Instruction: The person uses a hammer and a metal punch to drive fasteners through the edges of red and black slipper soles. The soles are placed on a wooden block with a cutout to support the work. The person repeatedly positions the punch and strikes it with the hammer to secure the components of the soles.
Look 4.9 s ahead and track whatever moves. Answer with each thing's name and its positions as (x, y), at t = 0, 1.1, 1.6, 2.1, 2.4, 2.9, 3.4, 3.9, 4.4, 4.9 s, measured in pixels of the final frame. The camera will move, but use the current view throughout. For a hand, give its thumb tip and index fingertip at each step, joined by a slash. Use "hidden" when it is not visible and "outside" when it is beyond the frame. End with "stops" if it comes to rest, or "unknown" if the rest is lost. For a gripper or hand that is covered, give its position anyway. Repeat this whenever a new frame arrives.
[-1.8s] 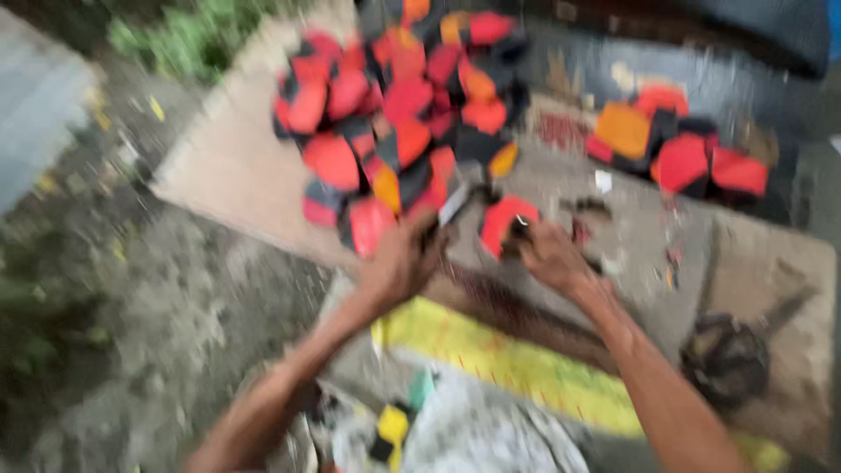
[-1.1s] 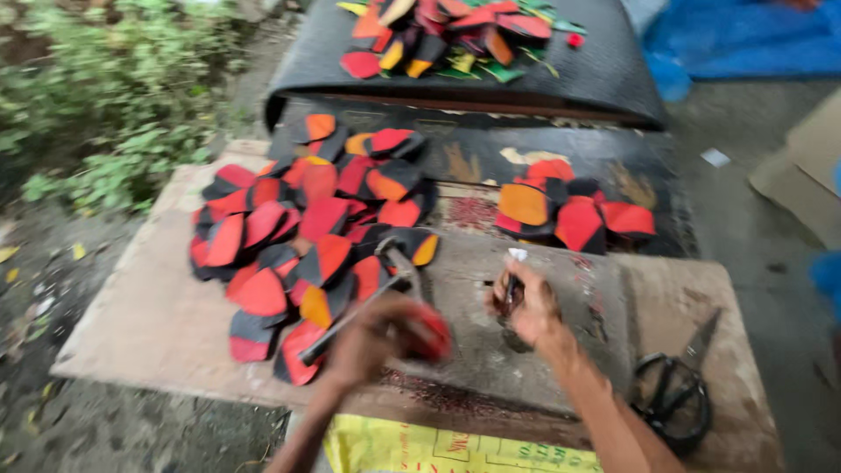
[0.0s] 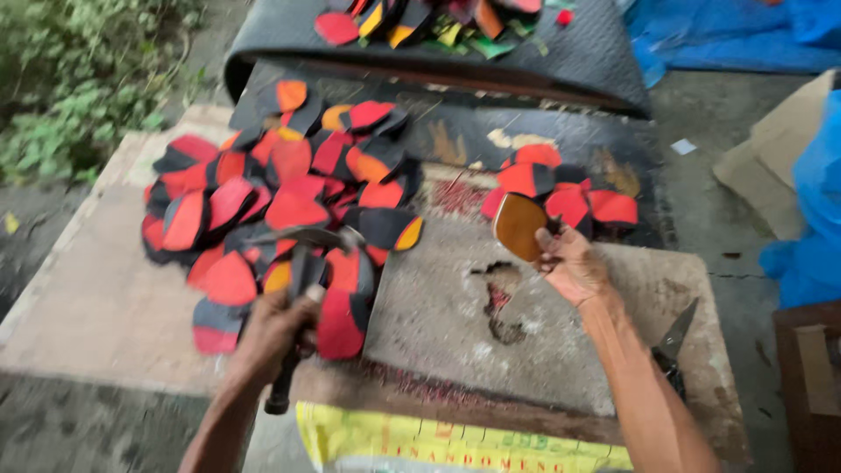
claw hammer with dark handle: (300, 289) (371, 316) (357, 307) (362, 294) (376, 296) (378, 288) (385, 289) (390, 290) (379, 289) (274, 321)
thin metal punch: (552, 230) (458, 288) (460, 286) (461, 279) (459, 282) (434, 310) (441, 301) (429, 312) (420, 317) (409, 311)
orange and black sole piece: (522, 227) (417, 333) (411, 325) (414, 320) (416, 319) (407, 308) (417, 314) (417, 305) (415, 314) (407, 310)
left hand: (315, 292)/(310, 310) (410, 328)/(387, 330) (393, 318)/(376, 322) (398, 332)/(373, 317) (404, 334)/(378, 316) (406, 326)/(379, 308) (398, 324)/(384, 305) (406, 322)/(386, 302) (397, 299)/(382, 294) (298, 317)/(291, 329)
right hand: (543, 233)/(543, 229) (440, 316)/(437, 292) (440, 306)/(452, 299) (438, 305)/(455, 295) (438, 306)/(455, 295) (432, 297)/(429, 304) (434, 297)/(437, 295) (421, 312)/(425, 311) (412, 314)/(420, 312) (402, 312)/(408, 310)

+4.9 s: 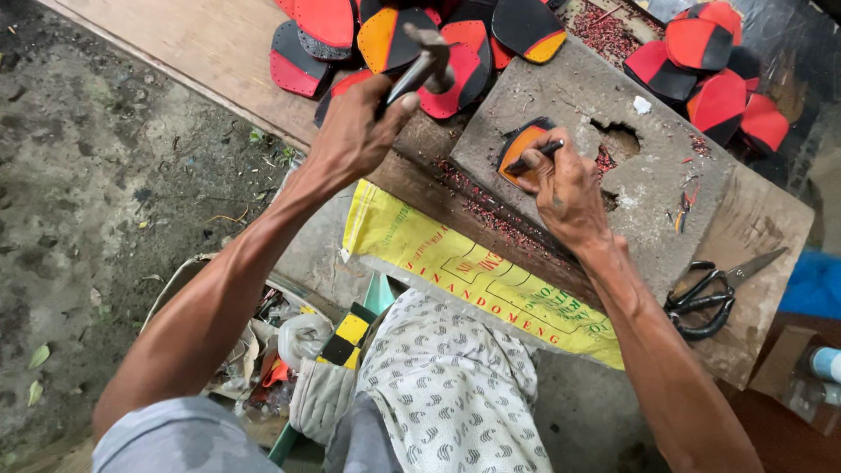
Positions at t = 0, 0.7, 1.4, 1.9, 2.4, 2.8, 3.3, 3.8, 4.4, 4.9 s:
claw hammer with dark handle: (402, 87) (478, 107) (517, 125) (480, 98) (439, 116) (465, 122) (533, 118) (547, 76) (523, 39) (485, 126)
thin metal punch: (536, 154) (573, 159) (574, 163) (547, 153) (545, 152) (542, 149) (539, 144) (531, 156) (528, 154) (552, 154)
left hand: (418, 99)/(396, 112) (482, 155)/(468, 133) (505, 155)/(499, 122) (492, 131)/(467, 117) (451, 145)/(418, 141) (481, 143)/(445, 145) (546, 133)/(506, 125) (532, 129)/(499, 118) (516, 133)/(497, 121) (489, 147)/(454, 148)
right hand: (529, 150)/(533, 153) (584, 145)/(577, 151) (570, 154)/(568, 156) (546, 144)/(546, 149) (539, 143)/(543, 146) (531, 148)/(534, 151) (525, 158)/(533, 162) (527, 164)/(531, 157) (530, 162)/(528, 151) (545, 151)/(547, 154)

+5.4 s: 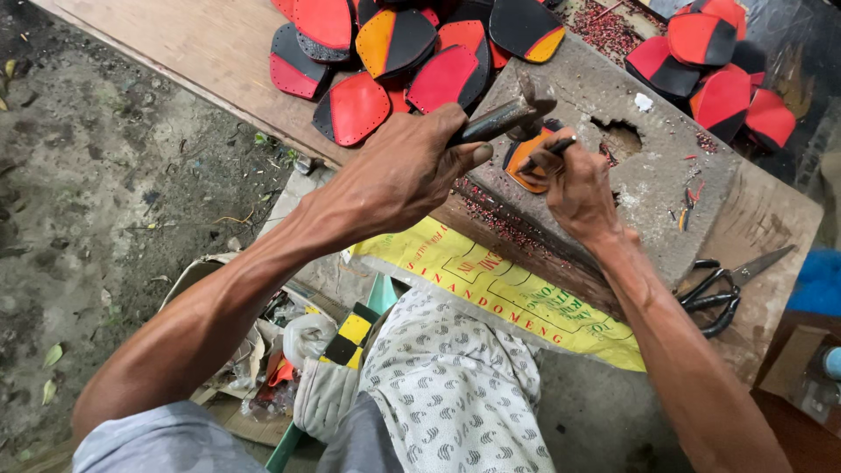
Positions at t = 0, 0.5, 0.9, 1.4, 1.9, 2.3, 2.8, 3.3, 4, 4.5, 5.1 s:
claw hammer with dark handle: (481, 127) (513, 108) (526, 34) (469, 147) (450, 171) (452, 139) (483, 89) (493, 75) (380, 75) (377, 124) (512, 90)
thin metal punch: (549, 151) (542, 150) (527, 150) (554, 153) (686, 116) (648, 161) (578, 168) (556, 160) (517, 138) stops
orange and black sole piece: (532, 158) (534, 155) (547, 150) (537, 157) (550, 159) (550, 159) (521, 148) (516, 136) (498, 138) stops
left hand: (485, 150)/(449, 148) (518, 133)/(483, 130) (561, 99)/(542, 91) (468, 169)/(448, 163) (450, 189)/(425, 187) (461, 172)/(435, 163) (492, 152)/(461, 114) (483, 137)/(465, 97) (396, 89)/(360, 105) (390, 140)/(354, 157) (504, 128)/(471, 101)
right hand: (539, 150)/(543, 153) (525, 149)/(529, 152) (527, 164)/(523, 159) (543, 148)/(543, 158) (699, 106)/(685, 114) (667, 149)/(655, 155) (583, 159)/(574, 163) (547, 154)/(544, 154) (501, 135)/(508, 141) (492, 135)/(504, 141) (498, 150)/(512, 158)

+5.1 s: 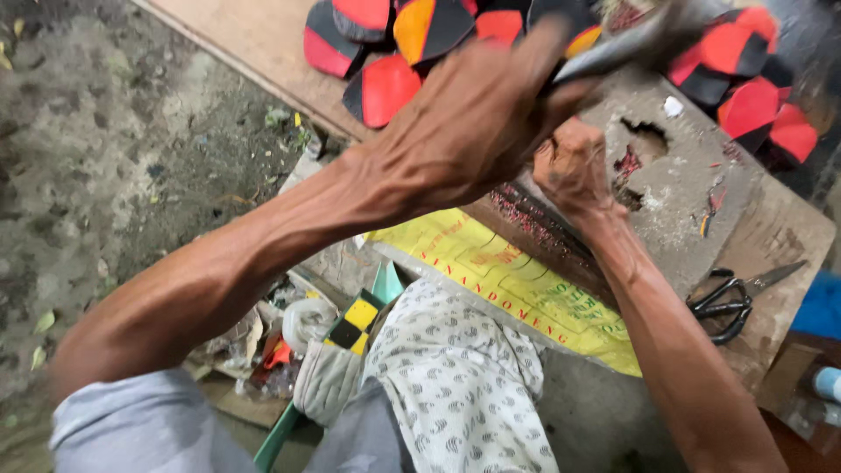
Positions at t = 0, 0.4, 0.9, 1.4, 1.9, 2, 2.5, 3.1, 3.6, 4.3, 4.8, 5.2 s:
claw hammer with dark handle: (591, 62) (619, 17) (527, 75) (513, 87) (600, 57) (568, 107) (631, 28) (537, 109) (496, 124) (516, 85) (610, 26) (612, 16)
thin metal punch: (551, 126) (550, 126) (549, 125) (560, 129) (557, 132) (563, 132) hidden hidden (575, 129) (567, 134) (557, 136) (551, 132)
orange and black sole piece: (538, 128) (537, 128) (536, 128) (540, 131) hidden hidden hidden (535, 143) (549, 135) (549, 135) (553, 138) (549, 131)
left hand: (578, 98)/(545, 71) (576, 75)/(574, 37) (511, 105)/(489, 91) (509, 112)/(465, 104) (576, 106)/(533, 86) (570, 123)/(532, 97) (595, 113)/(578, 70) (539, 125)/(514, 106) (494, 138)/(467, 130) (509, 108)/(479, 108) (595, 65)/(568, 66) (603, 72)/(567, 76)
right hand: (532, 140)/(544, 150) (536, 133)/(535, 128) (530, 127)/(542, 129) (542, 126)/(554, 134) (540, 138)/(548, 149) (544, 140)/(549, 149) (534, 150)/(538, 151) (540, 132)/(546, 143) (575, 117)/(568, 128) (561, 131)/(554, 135) (535, 132)/(544, 145) (539, 136)/(540, 148)

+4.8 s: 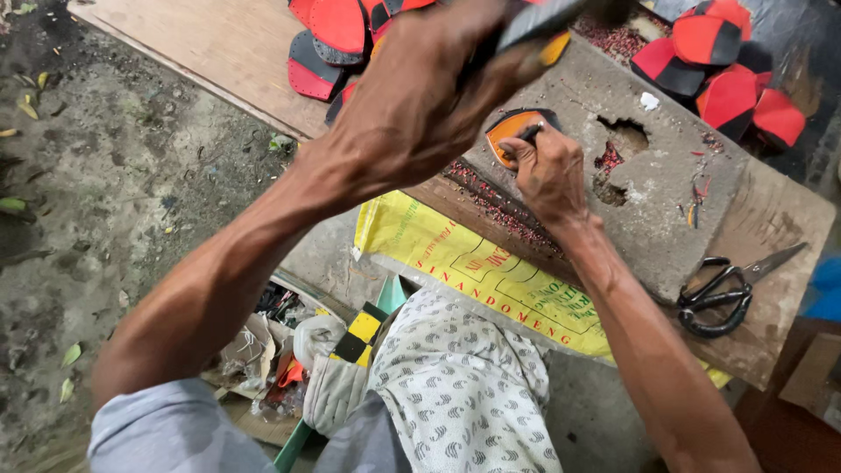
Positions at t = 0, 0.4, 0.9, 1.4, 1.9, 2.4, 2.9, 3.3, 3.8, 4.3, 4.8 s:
claw hammer with dark handle: (528, 26) (534, 16) (512, 85) (497, 89) (523, 98) (489, 121) (457, 118) (467, 108) (487, 111) (515, 79) (475, 92)
thin metal punch: (527, 134) (523, 131) (539, 133) (541, 139) (527, 146) (560, 130) (595, 113) (599, 139) (561, 138) (552, 139) (540, 131)
orange and black sole piece: (520, 137) (518, 129) (520, 135) (520, 138) (520, 143) (516, 146) (538, 141) (522, 152) (532, 147) (530, 144) (525, 139)
left hand: (518, 64)/(499, 68) (532, 70)/(505, 77) (505, 105)/(472, 107) (505, 108)/(463, 116) (523, 120)/(489, 113) (483, 142)/(455, 137) (461, 149)/(444, 141) (474, 141)/(463, 128) (488, 143)/(479, 120) (504, 136)/(498, 86) (460, 110)/(459, 83)
right hand: (504, 132)/(516, 143) (511, 136)/(514, 147) (522, 134)/(526, 140) (529, 133)/(530, 140) (510, 144)/(512, 145) (529, 148)/(521, 152) (585, 93)/(581, 112) (579, 133)/(579, 141) (562, 123)/(550, 136) (549, 127)/(547, 135) (529, 124)/(529, 135)

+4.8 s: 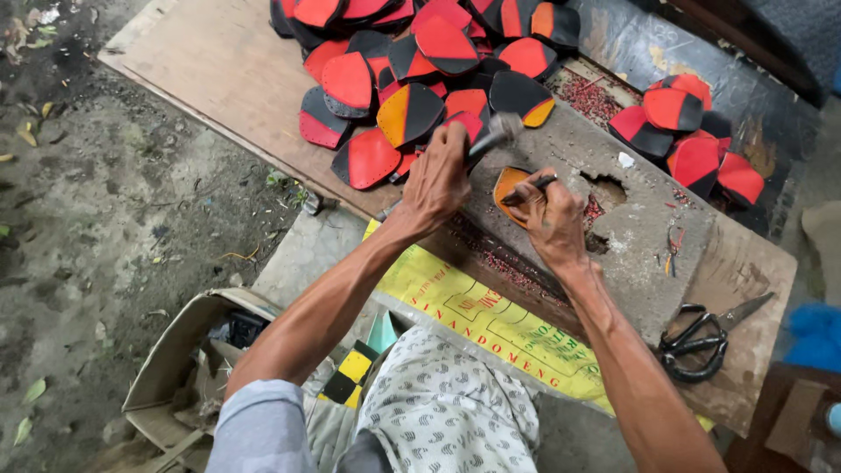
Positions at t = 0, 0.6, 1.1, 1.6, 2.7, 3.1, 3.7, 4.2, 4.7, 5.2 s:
claw hammer with dark handle: (473, 152) (502, 109) (482, 63) (487, 176) (496, 125) (502, 133) (511, 144) (554, 111) (506, 144) (477, 164)
thin metal punch: (531, 188) (526, 187) (522, 194) (554, 191) (540, 188) (529, 187) (546, 191) (534, 198) (533, 199) (559, 192)
orange and black sole piece: (518, 194) (519, 192) (519, 197) (528, 208) (526, 191) (522, 194) (525, 197) stops
left hand: (460, 167)/(459, 145) (510, 130)/(483, 131) (527, 134)/(508, 116) (487, 192)/(462, 180) (501, 143)/(471, 142) (560, 83)/(562, 65) (511, 160)/(481, 153) (554, 150)/(523, 134) (567, 119)/(550, 142) (489, 201)/(472, 178)
right hand: (521, 182)/(521, 191) (511, 186)/(518, 196) (502, 192)/(517, 195) (545, 179)/(544, 190) (528, 186)/(529, 193) (519, 185)/(527, 197) (539, 189)/(537, 194) (523, 196)/(528, 204) (520, 198)/(527, 202) (563, 181)/(558, 194)

